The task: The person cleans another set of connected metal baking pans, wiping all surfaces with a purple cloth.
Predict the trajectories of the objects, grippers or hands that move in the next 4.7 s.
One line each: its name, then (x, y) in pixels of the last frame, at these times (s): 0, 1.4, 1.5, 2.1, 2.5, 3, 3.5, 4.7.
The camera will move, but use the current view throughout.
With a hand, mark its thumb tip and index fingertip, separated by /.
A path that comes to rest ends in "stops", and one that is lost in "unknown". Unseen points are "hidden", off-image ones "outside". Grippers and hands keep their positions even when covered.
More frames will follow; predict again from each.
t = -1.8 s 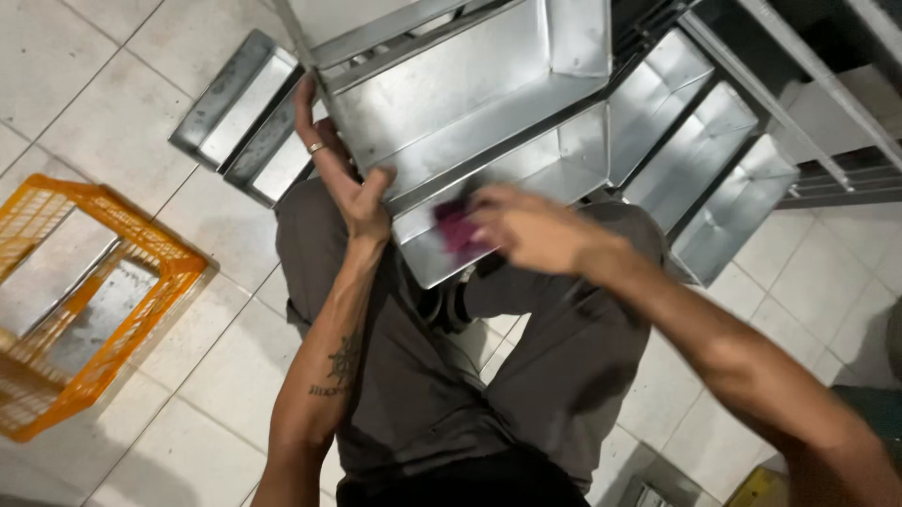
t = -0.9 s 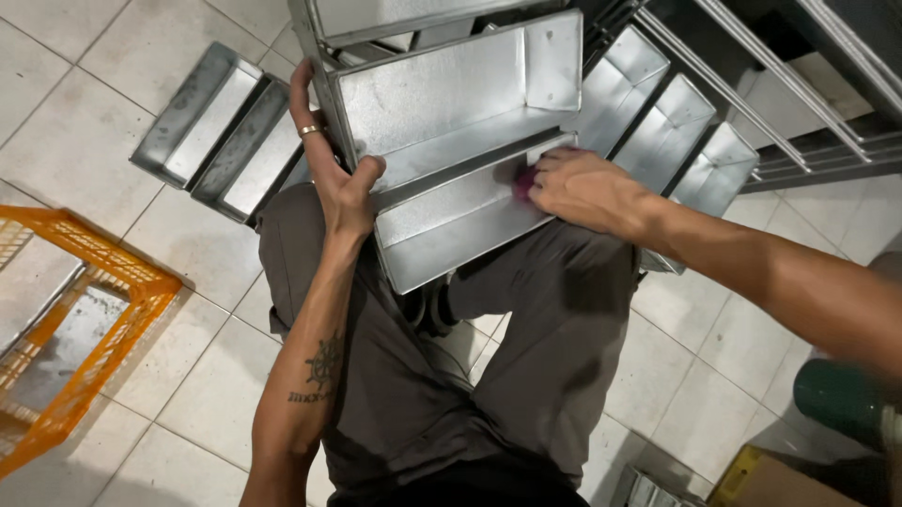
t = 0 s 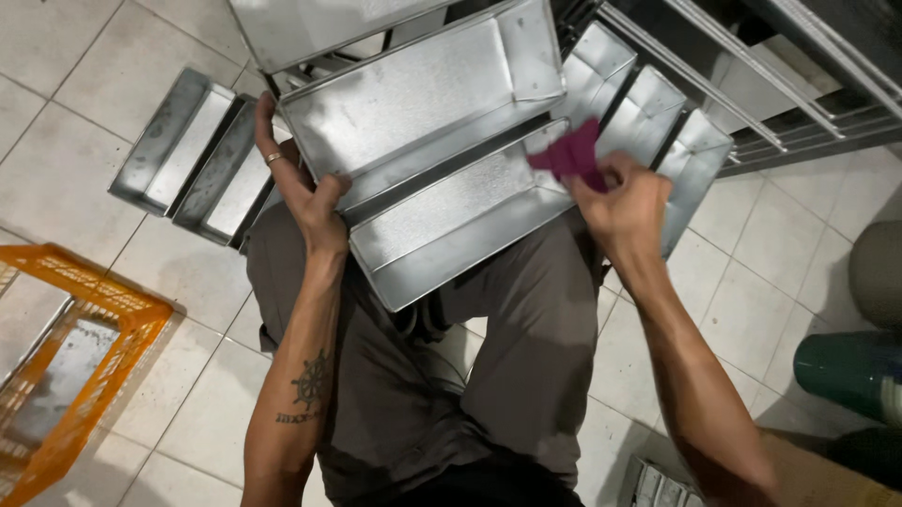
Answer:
purple cloth: (572, 155) (516, 163) (500, 172) (513, 173) (499, 173) (448, 195) (431, 212) (426, 255)
right hand: (569, 181)/(585, 189) (537, 199)/(542, 158) (506, 199)/(520, 164) (515, 186)/(517, 177) (509, 191)/(522, 155) (453, 207)/(440, 191) (470, 239)/(458, 227) (465, 304)/(408, 277)

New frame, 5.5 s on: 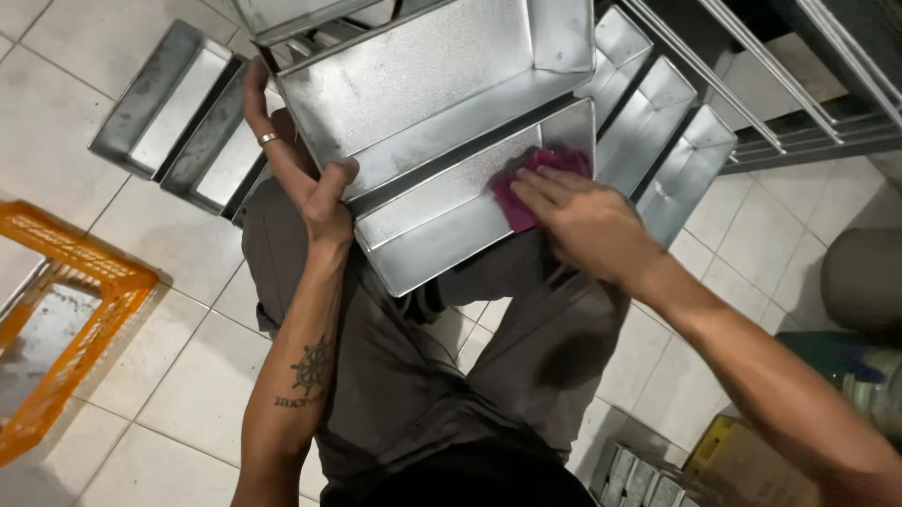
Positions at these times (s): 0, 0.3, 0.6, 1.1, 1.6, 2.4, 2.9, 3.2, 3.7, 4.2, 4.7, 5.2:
set of three connected metal loaf pans: (440, 96) (449, 116) (436, 112) (452, 109) (459, 99) (483, 108) (512, 119) (508, 120) (506, 117) (499, 111) (494, 117) (488, 121)
purple cloth: (533, 186) (417, 249) (469, 211) (442, 230) (621, 140) (413, 172) (426, 162) (429, 142) (414, 159) (407, 199) (461, 154) (514, 82)
left hand: (351, 169)/(256, 77) (360, 184)/(279, 89) (352, 191)/(257, 93) (366, 190)/(273, 98) (391, 178)/(266, 77) (430, 199)/(310, 91) (449, 202)/(346, 85) (451, 201)/(341, 85) (452, 221)/(319, 91) (414, 203)/(315, 79) (413, 186)/(311, 75) (409, 172)/(311, 66)
right hand: (562, 241)/(513, 191) (415, 325)/(399, 287) (481, 270)/(449, 229) (437, 285)/(418, 271) (546, 197)/(526, 160) (434, 244)/(414, 237) (427, 200)/(418, 206) (457, 139)/(457, 144) (381, 158)/(372, 148) (404, 204)/(382, 194) (481, 198)/(459, 192) (524, 104)/(528, 107)

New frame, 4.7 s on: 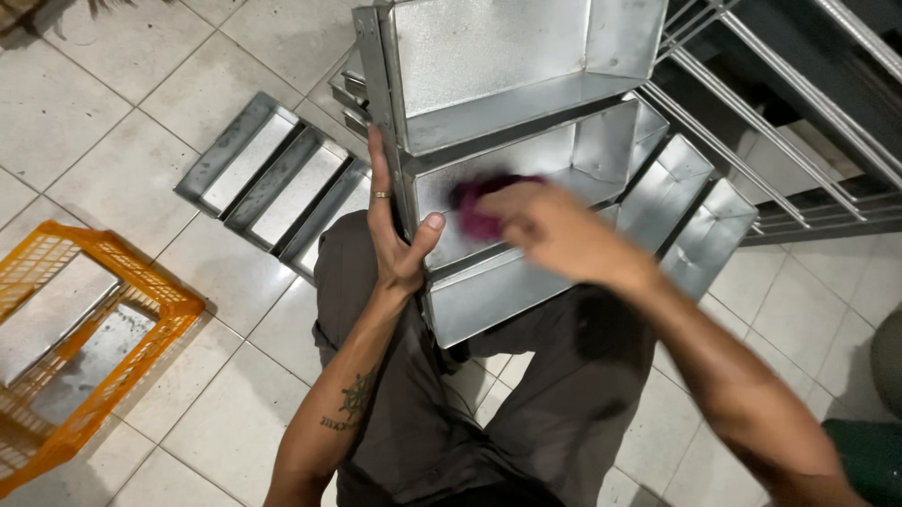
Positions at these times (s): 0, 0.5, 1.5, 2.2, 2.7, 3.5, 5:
set of three connected metal loaf pans: (516, 176) (510, 179) (507, 166) (506, 168) (504, 166) (504, 172) (496, 183)
purple cloth: (486, 204) (536, 148) (443, 151) (400, 145) (395, 146) (441, 162) (534, 156)
left hand: (444, 228)/(371, 137) (442, 216)/(372, 131) (411, 195)/(360, 123) (408, 193)/(358, 117) (410, 209)/(360, 129) (416, 205)/(359, 122) (416, 224)/(349, 134)
right hand: (502, 241)/(483, 236) (545, 166)/(548, 169) (470, 177)/(457, 180) (399, 166)/(420, 174) (411, 153)/(411, 160) (449, 196)/(466, 193) (580, 150)/(570, 147)

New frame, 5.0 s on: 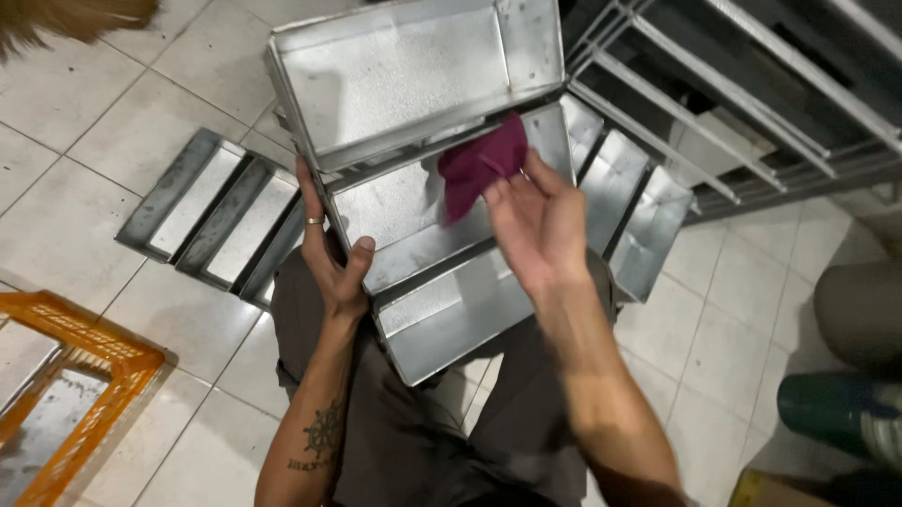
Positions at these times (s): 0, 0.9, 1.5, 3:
set of three connected metal loaf pans: (448, 194) (468, 191) (472, 191) (515, 147)
purple cloth: (481, 165) (499, 137) (363, 251) (527, 213)
left hand: (374, 244)/(295, 162) (380, 262)/(302, 176) (351, 257)/(298, 174) (497, 69)/(400, 109)
right hand: (522, 156)/(513, 153) (566, 134)/(533, 90) (347, 302)/(360, 294) (528, 273)/(512, 222)

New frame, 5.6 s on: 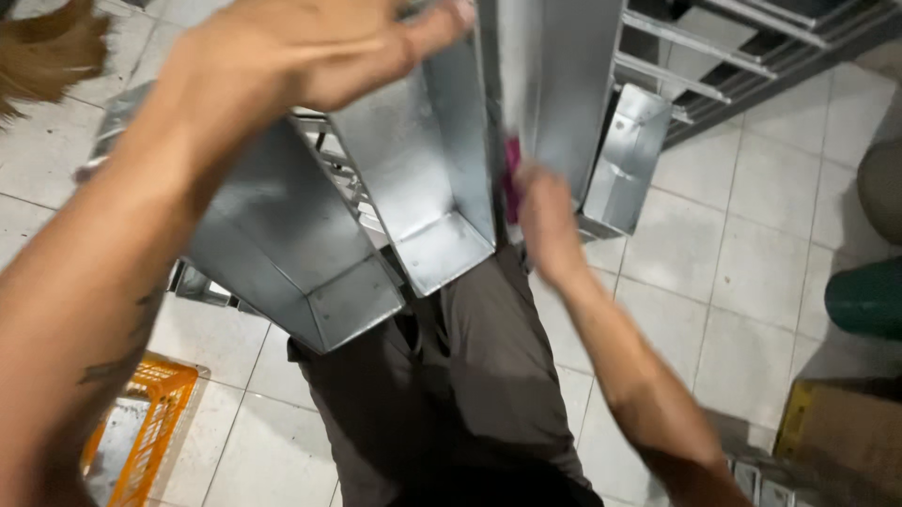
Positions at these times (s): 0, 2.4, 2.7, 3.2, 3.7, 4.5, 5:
set of three connected metal loaf pans: (409, 148) (419, 177) (406, 172) (405, 166) (405, 166) (403, 170) (411, 162)
purple cloth: (512, 179) hidden hidden (544, 164) (536, 153) (547, 72) (560, 119)
left hand: (449, 52)/outside (352, 53)/(462, 60) (288, 74)/(449, 108) (367, 48)/(467, 53) (315, 64)/(400, 26) (445, 57)/(342, 88) (468, 31)/(436, 9)
right hand: (526, 175)/(510, 194) (589, 224)/(588, 206) (570, 220)/(575, 220) (567, 225)/(526, 206) (557, 230)/(546, 210) (574, 105)/(555, 66) (592, 175)/(559, 165)

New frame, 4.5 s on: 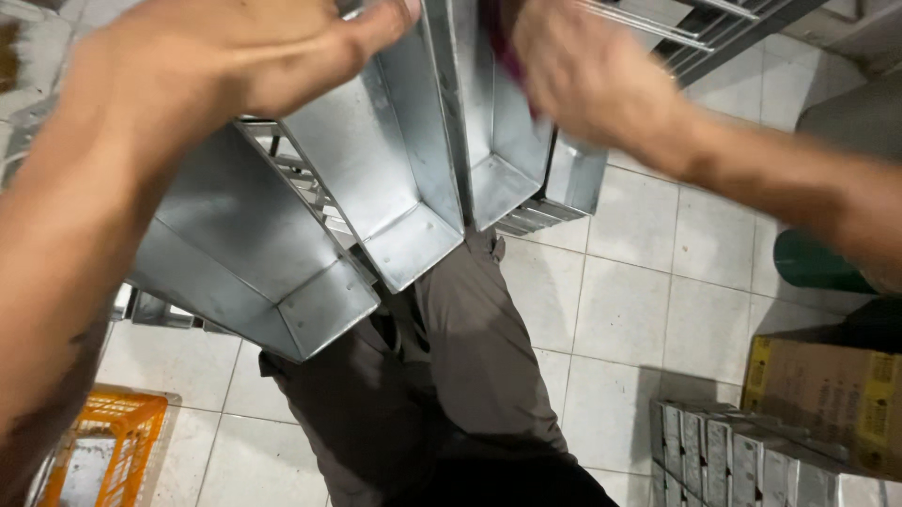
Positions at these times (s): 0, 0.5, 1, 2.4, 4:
set of three connected metal loaf pans: (366, 148) (375, 138) (373, 128) (390, 133) (397, 126)
purple cloth: (505, 42) (521, 91) (469, 74) (464, 115) (453, 4)
left hand: (400, 24)/(293, 62) outside outside (403, 13)/outside outside/(353, 25)
right hand: (535, 75)/(512, 36) (557, 146)/(524, 138) (500, 143)/(439, 94) (460, 130)/(449, 113) outside

